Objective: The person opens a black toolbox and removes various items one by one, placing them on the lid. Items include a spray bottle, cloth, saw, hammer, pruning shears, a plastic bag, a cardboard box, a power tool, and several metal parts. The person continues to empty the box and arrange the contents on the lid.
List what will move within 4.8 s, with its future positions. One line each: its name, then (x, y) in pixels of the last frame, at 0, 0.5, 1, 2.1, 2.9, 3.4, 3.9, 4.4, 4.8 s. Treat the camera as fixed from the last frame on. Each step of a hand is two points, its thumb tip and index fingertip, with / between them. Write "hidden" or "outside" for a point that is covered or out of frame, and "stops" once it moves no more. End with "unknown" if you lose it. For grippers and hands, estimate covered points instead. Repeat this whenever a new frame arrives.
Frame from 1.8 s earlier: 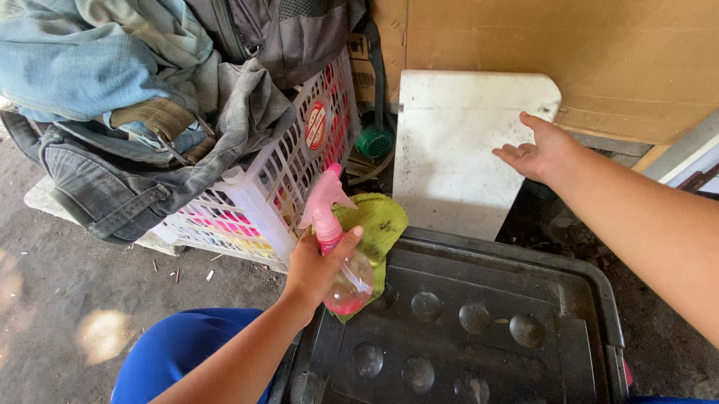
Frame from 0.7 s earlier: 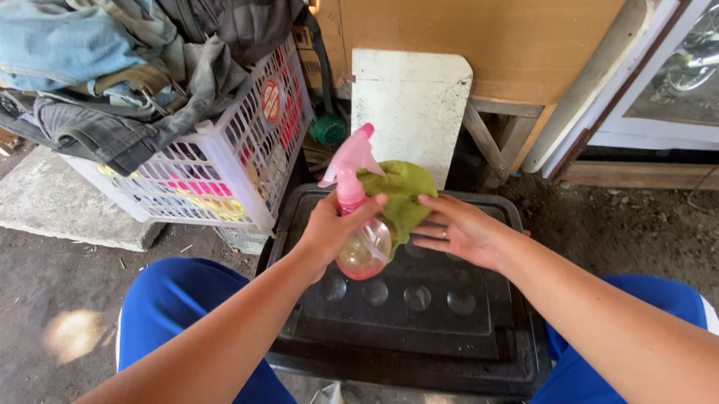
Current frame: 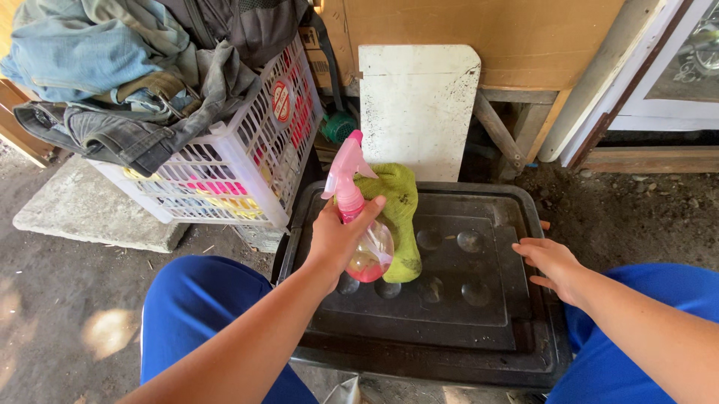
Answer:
pink spray bottle: (361, 224) (383, 221) (409, 221) (307, 238) (240, 233) (275, 244) (289, 252) (285, 249) (277, 234)
green cloth: (395, 211) (416, 212) (441, 213) (347, 204) (278, 203) (297, 206) (312, 212) (307, 212) (309, 201)
black toolbox lid: (418, 276) (419, 277) (417, 281) (419, 222) (427, 186) (417, 193) (411, 187) (410, 195) (453, 172)
left hand: (381, 203)/(367, 205) (404, 203)/(385, 205) (434, 204)/(417, 207) (319, 212)/(313, 219) (243, 206)/(245, 211) (283, 217)/(276, 221) (295, 220)/(292, 223) (294, 222)/(289, 229) (288, 207)/(285, 214)
right hand: (516, 247)/(523, 242) (523, 247)/(522, 250) (521, 267)/(530, 276) (522, 152)/(508, 177) (559, 72)/(529, 110) (635, 156)/(550, 164) (465, 198)/(470, 207) (446, 220)/(436, 226) (547, 130)/(529, 146)

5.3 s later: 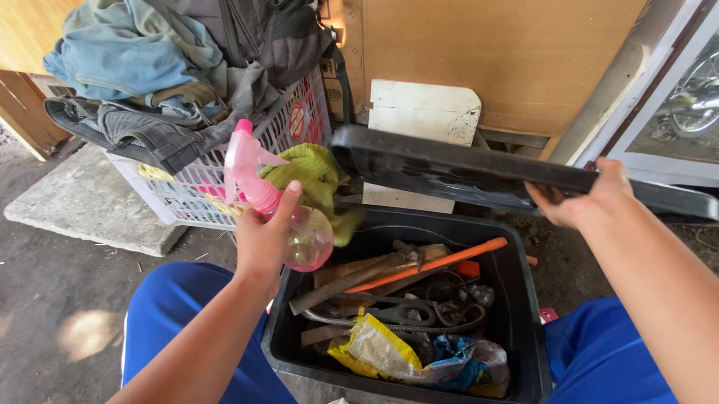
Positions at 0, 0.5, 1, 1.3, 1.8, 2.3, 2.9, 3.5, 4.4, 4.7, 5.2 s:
pink spray bottle: (286, 215) (290, 210) (287, 200) (288, 198) (299, 188) (320, 199) (344, 196) (337, 179) (380, 186) (375, 199) (355, 228)
green cloth: (313, 183) (321, 192) (318, 184) (316, 184) (328, 182) (341, 199) (361, 199) (359, 175) (473, 217) (476, 223) (476, 223)
black toolbox lid: (506, 180) (462, 162) (448, 108) (446, 156) (441, 171) (434, 229) (431, 236) (425, 223) (427, 214) stops
yellow and blue plastic bag: (416, 357) (416, 357) (416, 357) (416, 357) (416, 357) (416, 357) (416, 357) (416, 357) (416, 357) (416, 357) (413, 342)
left hand: (295, 190)/(292, 197) (304, 195)/(302, 206) (299, 188)/(296, 194) (300, 188)/(297, 197) (318, 183)/(309, 192) (325, 202)/(313, 211) (340, 206)/(327, 213) (340, 177)/(334, 189) (388, 184)/(377, 186) (380, 215)/(362, 206) (384, 338)/(388, 321)
right hand: (609, 162)/(566, 179) (507, 90)/(487, 131) outside/(540, 75) (534, 31)/(530, 105) (486, 63)/(478, 105) (544, 224)/(563, 236) (478, 310)/(487, 266) (466, 315)/(460, 269) (463, 250)/(478, 218) (453, 279)/(457, 252) (425, 364)/(420, 349)

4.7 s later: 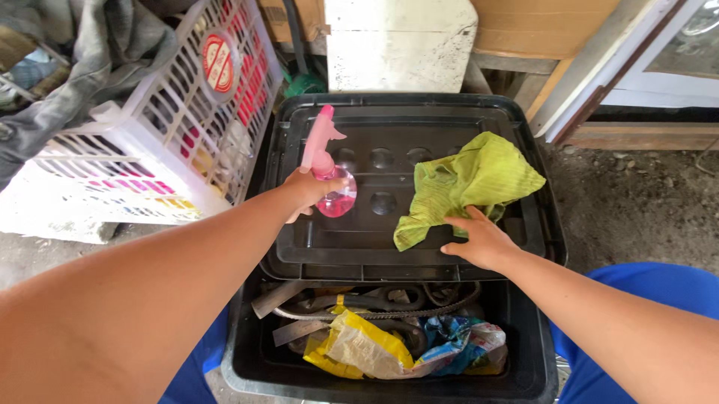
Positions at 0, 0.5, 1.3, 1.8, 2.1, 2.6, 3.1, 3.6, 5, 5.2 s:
pink spray bottle: (329, 177) (307, 217) stops
green cloth: (470, 185) (470, 185) (470, 185) (470, 185) (470, 185) (470, 185) (470, 185) (470, 185) (470, 185) (488, 191)
yellow and blue plastic bag: (402, 349) (402, 337) (399, 347) (398, 354) (408, 362) (403, 346) stops
metal shears with yellow bands: (365, 301) (365, 301) (365, 301) (365, 301) (365, 316) (407, 363) (385, 362) (344, 353) (418, 121) (441, 125)
bent metal rebar rod: (382, 314) (382, 314) (382, 314) (382, 314) (382, 314) (447, 347) (386, 342) (390, 288) (379, 209) (394, 217)
left hand: (347, 184)/(324, 172) (367, 336)/(370, 314) (341, 342)/(350, 336) (351, 373)/(354, 370) (361, 369)/(352, 364) (383, 370)/(392, 344) (381, 338)/(354, 328) (356, 259)/(336, 276) (453, 32)/(398, 55) (499, 55)/(461, 53)
right hand: (443, 251)/(445, 216) (418, 360)/(410, 341) (428, 371)/(420, 351) (426, 343)/(428, 318) (423, 327)/(427, 328) (396, 331)/(395, 350) (432, 352)/(420, 309) (449, 268)/(459, 247) (400, 250)/(400, 209) (460, 232)/(457, 166)

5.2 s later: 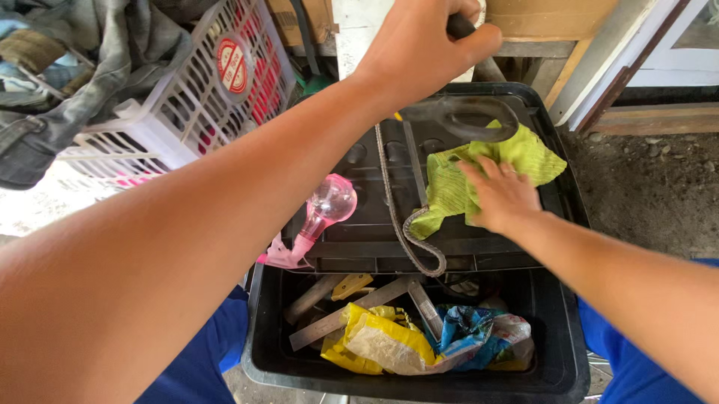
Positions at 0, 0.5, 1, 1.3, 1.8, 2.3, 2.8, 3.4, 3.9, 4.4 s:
green cloth: (490, 174) (567, 148) (535, 154) (529, 170) stops
yellow and blue plastic bag: (421, 341) (421, 341) (421, 341) (421, 341) (421, 341) (403, 342) (391, 334) (405, 352) stops
metal shears with yellow bands: (433, 107) (447, 103) (429, 140) (408, 154) stops
bent metal rebar rod: (392, 202) (392, 191) (375, 183) stops
metal try square: (376, 299) (376, 299) (376, 299) (376, 299) (376, 285) (382, 290) (360, 294) (429, 142) (426, 156) (429, 164)
left hand: (489, 34)/(452, 36) (490, 132)/(484, 112) (440, 207)/(432, 190) (415, 200)/(414, 188) (341, 299)/(336, 290) (390, 355)/(393, 338) (396, 368)/(394, 333) (361, 267)/(363, 270) (317, 240)/(301, 218) (346, 292)/(340, 294)
right hand: (470, 223)/(464, 156) (598, 154)/(630, 129) (499, 227)/(504, 191) (490, 227)/(492, 209) (425, 337)/(422, 316) (412, 313)/(429, 291) (391, 315)/(398, 304) (445, 205)/(452, 173) (458, 198)/(455, 175) (426, 292)/(423, 279)

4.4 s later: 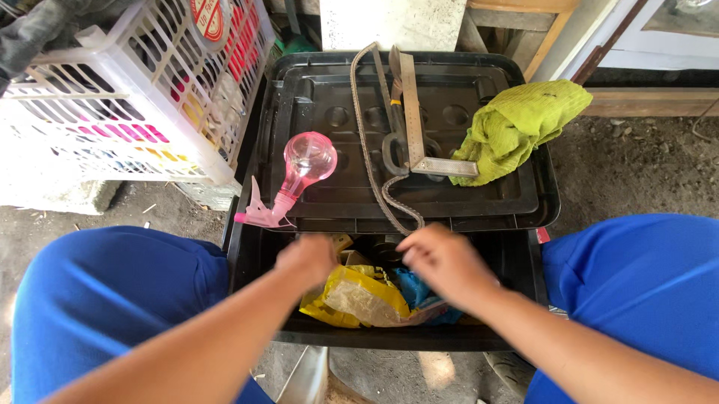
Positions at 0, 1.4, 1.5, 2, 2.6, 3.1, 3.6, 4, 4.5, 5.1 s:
yellow and blue plastic bag: (382, 299) (397, 296) (397, 298) (393, 306) (397, 299) (397, 299) (397, 299) (397, 299) (400, 303) (456, 297)
wooden-handled claw hammer: hidden (328, 249) (326, 255) (289, 286) (257, 252) (353, 96) (357, 122) (355, 130) stops
left hand: (330, 262)/(324, 265) (332, 278)/(313, 259) (328, 289)/(307, 271) (262, 329)/(241, 331) (166, 299)/(167, 290) (373, 134)/(365, 145) (373, 190)/(350, 160) (336, 232)/(324, 243) (384, 264)/(396, 266) (329, 256)/(321, 249)
right hand: (410, 258)/(408, 247) (383, 332)/(385, 303) (381, 329)/(385, 301) (392, 292)/(388, 285) (468, 204)/(449, 222) (424, 204)/(434, 159) (425, 209)/(428, 161) (389, 249)/(391, 242) (394, 309)/(380, 251) (488, 304)/(478, 284)

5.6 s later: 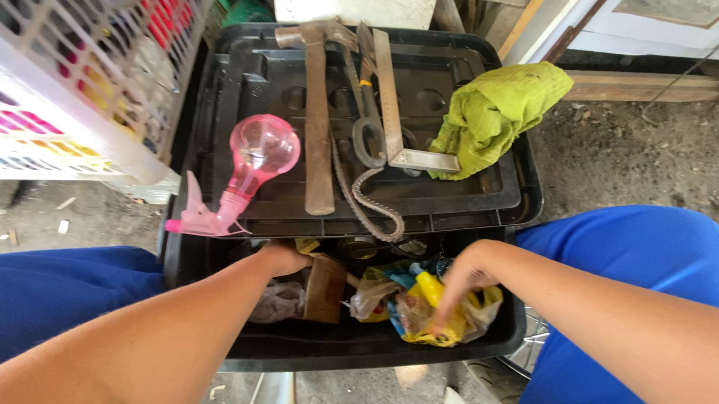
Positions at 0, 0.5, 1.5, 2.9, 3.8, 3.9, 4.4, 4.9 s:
black toolbox lid: (359, 126) (359, 126) (359, 126) (395, 151) (401, 159) stops
yellow and blue plastic bag: (429, 305) (418, 303) (434, 322) (383, 345) stops
hand saw with orange blade guard: (307, 247) (298, 257) (399, 344) hidden hidden (326, 8) (370, 118) (343, 115)
left hand: (318, 261)/(307, 242) (304, 283)/(269, 251) (355, 380)/(344, 320) outside unknown
right hand: (444, 327)/(447, 312) (388, 305)/(407, 300) (400, 290)/(429, 290) (448, 202)/(436, 206) (441, 225)/(433, 233) (437, 224)/(430, 229) (436, 227)/(429, 236) (424, 231)/(409, 255)

